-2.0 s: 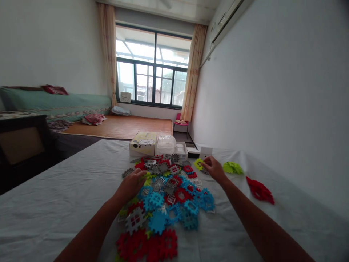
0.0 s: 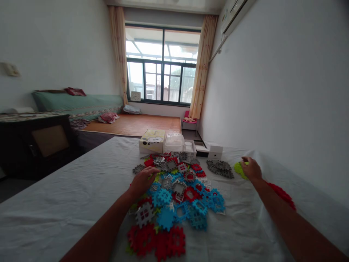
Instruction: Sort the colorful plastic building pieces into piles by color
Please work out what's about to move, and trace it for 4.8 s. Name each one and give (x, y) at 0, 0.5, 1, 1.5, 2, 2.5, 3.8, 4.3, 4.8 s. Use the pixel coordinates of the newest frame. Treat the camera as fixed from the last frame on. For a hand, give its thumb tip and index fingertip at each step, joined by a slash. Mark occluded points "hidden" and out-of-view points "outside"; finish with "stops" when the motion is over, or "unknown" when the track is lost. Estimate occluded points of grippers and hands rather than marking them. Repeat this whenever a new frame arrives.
blue plastic frame tile: (216, 201) (216, 201) (214, 198) (206, 193) (213, 192) (250, 199) (267, 213) hidden hidden
blue toothed plastic tile: hidden hidden hidden hidden (203, 189) (203, 189) (204, 189) (249, 188) (267, 211)
blue toothed plastic tile: hidden hidden hidden hidden (192, 194) (192, 194) (192, 194) (192, 194) (200, 197)
left hand: (158, 175)/(161, 174) (161, 183)/(163, 181) (157, 177)/(162, 176) (160, 179)/(164, 177) (156, 174)/(160, 173) (152, 174)/(157, 173) (152, 176)/(158, 176) stops
right hand: (241, 162)/(240, 158) (187, 184)/(184, 175) (213, 208)/(210, 187) (210, 194)/(205, 187) (217, 188)/(215, 184) (258, 197)/(256, 196) (211, 198)/(205, 183) (250, 188)/(249, 181) (212, 199)/(205, 187)

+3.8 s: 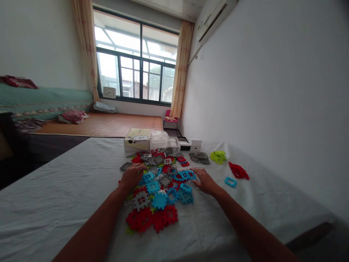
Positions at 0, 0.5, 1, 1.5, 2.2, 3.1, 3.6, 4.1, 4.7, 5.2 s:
blue toothed plastic tile: (189, 175) (220, 169) (231, 181) (231, 181) hidden hidden hidden hidden hidden hidden
blue toothed plastic tile: (179, 176) (179, 176) (187, 177) (209, 171) (228, 180) stops
red plastic tile: hidden hidden hidden (188, 176) (189, 177) (235, 162) (243, 174) (248, 176) (248, 176) hidden
red plastic tile: hidden hidden hidden hidden hidden hidden (182, 180) (183, 180) (200, 170) (238, 171)
right hand: (194, 181)/(189, 171) (220, 169)/(220, 164) (195, 181)/(189, 173) (210, 172)/(208, 167) (195, 182)/(192, 173) (238, 163)/(238, 162) (251, 170)/(249, 170) (187, 184)/(182, 173) (204, 168)/(200, 163) (237, 168)/(239, 167)

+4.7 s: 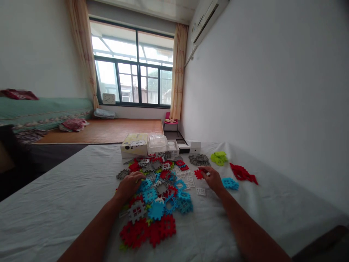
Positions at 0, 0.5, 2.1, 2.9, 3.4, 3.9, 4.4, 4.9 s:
red plastic tile: (200, 174) (240, 172) hidden hidden hidden hidden hidden hidden
blue toothed plastic tile: (181, 185) (181, 185) (229, 184) (229, 185) hidden hidden hidden hidden
blue plastic frame tile: hidden hidden (185, 192) (196, 181) (224, 185) (225, 187) (225, 187) hidden
blue lattice plastic tile: hidden hidden hidden (184, 196) (184, 196) (186, 198) (185, 192) (193, 182)
blue lattice plastic tile: hidden hidden (144, 186) (144, 186) (144, 186) (144, 186) (154, 181) (183, 195)
left hand: (141, 179)/(146, 180) (134, 174)/(139, 173) (136, 173)/(138, 171) (135, 174)/(138, 172) (136, 174)/(138, 172) (135, 174)/(138, 172) (156, 187)/(159, 174) (168, 196)/(174, 188)
right hand: (204, 171)/(199, 167) (239, 169)/(241, 168) (228, 187)/(228, 178) (200, 178)/(197, 176) (229, 177)/(226, 173) (186, 211)/(182, 197) (187, 192)/(183, 187) (198, 180)/(194, 176)

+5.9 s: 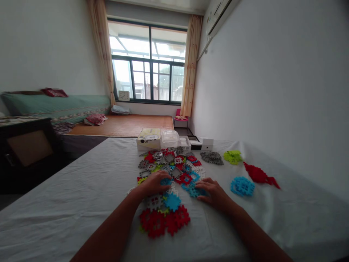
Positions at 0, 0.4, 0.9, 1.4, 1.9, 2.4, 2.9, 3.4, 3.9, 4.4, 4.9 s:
blue lattice plastic tile: (196, 191) (212, 173) (240, 186) (243, 187) hidden hidden hidden hidden hidden hidden hidden
blue plastic frame tile: (203, 194) (203, 194) (203, 194) (201, 187) (247, 176) (236, 188) hidden hidden hidden hidden hidden
pile of red plastic tiles: (260, 175) (260, 175) (260, 175) (260, 175) (260, 175) (260, 175) (260, 175) (256, 170) (268, 173) stops
pile of blue plastic tiles: hidden hidden hidden hidden hidden hidden (245, 188) (246, 190) (246, 190) (245, 190) (256, 184)
right hand: (198, 200)/(195, 188) (215, 176)/(211, 171) (250, 176)/(247, 172) (200, 194)/(197, 192) (254, 173)/(252, 170) (237, 173)/(232, 166) (229, 181)/(229, 177) (248, 168)/(247, 165) (256, 170)/(252, 168) (236, 195)/(230, 183) (218, 180)/(214, 176)

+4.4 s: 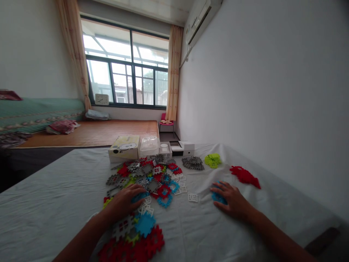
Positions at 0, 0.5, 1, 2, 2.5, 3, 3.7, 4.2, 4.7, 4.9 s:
blue toothed plastic tile: (139, 196) (139, 199) (138, 198) (136, 198) (136, 198) (136, 198) (135, 199) (132, 198) stops
pile of blue plastic tiles: (224, 196) (232, 191) stops
small white window piece: (183, 188) (183, 188) (181, 190) (196, 180) (195, 183) (195, 183) hidden hidden hidden hidden
small white window piece: (193, 197) (193, 197) (193, 197) (193, 197) (196, 184) (198, 177) hidden hidden hidden hidden
small white window piece: hidden hidden hidden (181, 197) (181, 197) (181, 197) (181, 197) (181, 197) (177, 203) (177, 202)
small white window piece: hidden hidden hidden hidden hidden (180, 188) (181, 186) (195, 183) (193, 185) hidden
left hand: (143, 200)/(147, 193) (143, 201)/(147, 194) (143, 201)/(147, 194) (140, 189)/(143, 191) (140, 189)/(141, 191) (139, 190)/(141, 191) (139, 189)/(140, 190) (135, 186)/(137, 186) (142, 197)/(146, 191) (136, 188)/(139, 187)
right hand: (216, 203)/(210, 190) (197, 189)/(194, 185) (182, 188)/(179, 181) (194, 178)/(194, 175) (195, 189)/(198, 188) (197, 177)/(197, 180) (182, 190)/(179, 185) (191, 181)/(190, 183) (174, 196)/(169, 186) (179, 205)/(177, 197)

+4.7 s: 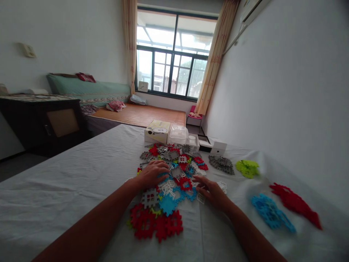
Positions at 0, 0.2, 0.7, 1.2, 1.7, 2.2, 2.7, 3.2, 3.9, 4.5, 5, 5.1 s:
small white window piece: (201, 197) (201, 196) (219, 186) hidden hidden hidden hidden hidden hidden hidden hidden hidden
bunch of mixed-color plastic tiles: (156, 216) (156, 216) (156, 216) (157, 219) (152, 191) (153, 183) stops
small white window piece: hidden hidden hidden hidden hidden hidden hidden (196, 188) (220, 182) hidden hidden hidden
left hand: (167, 177)/(171, 174) (164, 168)/(166, 168) (155, 163)/(153, 157) (182, 219)/(193, 213) (165, 205)/(176, 201) (159, 162)/(164, 160) (153, 161)/(157, 159) (152, 160)/(156, 159) (152, 156)/(153, 155) (151, 156)/(154, 157) (154, 159)/(157, 160) (154, 159)/(156, 160)
right hand: (198, 188)/(194, 177) (201, 199)/(200, 190) (214, 187)/(214, 190) (216, 179)/(212, 177) (214, 180)/(210, 179) (194, 188)/(191, 186) (192, 188)/(191, 187) (196, 192)/(192, 188) (222, 177)/(219, 179) (204, 184)/(203, 182) (204, 184)/(200, 181) (206, 181)/(200, 177)

